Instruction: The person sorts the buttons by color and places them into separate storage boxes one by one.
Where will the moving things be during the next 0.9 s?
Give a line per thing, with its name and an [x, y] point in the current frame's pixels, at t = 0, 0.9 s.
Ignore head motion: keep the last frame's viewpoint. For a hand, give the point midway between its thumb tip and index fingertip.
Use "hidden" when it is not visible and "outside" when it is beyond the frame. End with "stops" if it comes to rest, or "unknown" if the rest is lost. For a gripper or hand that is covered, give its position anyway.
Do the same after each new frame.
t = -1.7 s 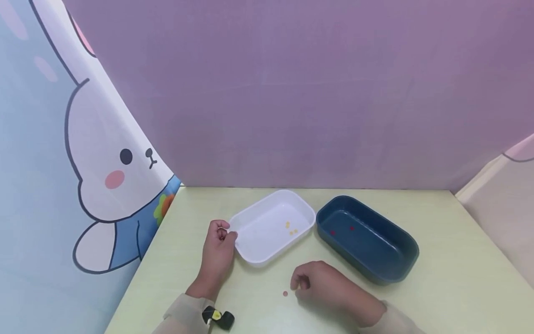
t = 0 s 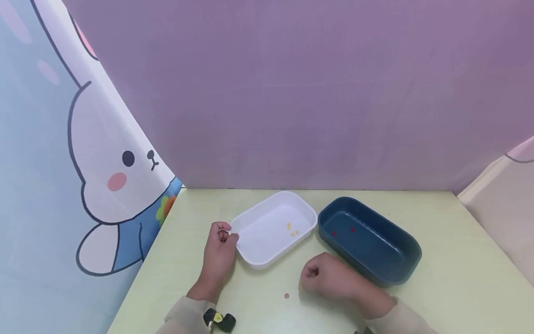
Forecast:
small yellow button: [301, 288] [306, 237]
right hand: [305, 286] [308, 235]

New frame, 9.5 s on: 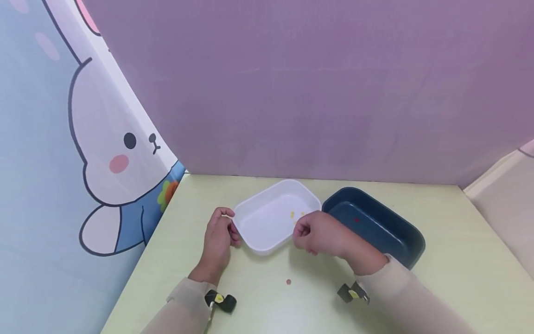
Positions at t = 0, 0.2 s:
right hand: [298, 244] [296, 255]

